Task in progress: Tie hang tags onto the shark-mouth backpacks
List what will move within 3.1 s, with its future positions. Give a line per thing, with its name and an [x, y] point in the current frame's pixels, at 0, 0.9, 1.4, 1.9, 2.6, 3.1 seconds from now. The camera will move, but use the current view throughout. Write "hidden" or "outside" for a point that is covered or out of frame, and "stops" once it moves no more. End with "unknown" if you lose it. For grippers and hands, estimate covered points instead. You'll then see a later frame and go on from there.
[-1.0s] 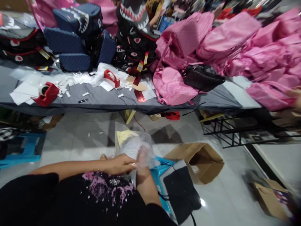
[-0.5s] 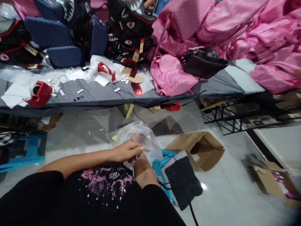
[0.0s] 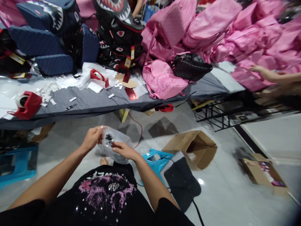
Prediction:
large clear plastic bag with black print: [113, 143] hidden hidden [120, 105] [119, 104] [109, 104]
shiny red hang tags: [131, 94] [131, 94] [131, 94] [130, 93] [127, 91] [125, 91]

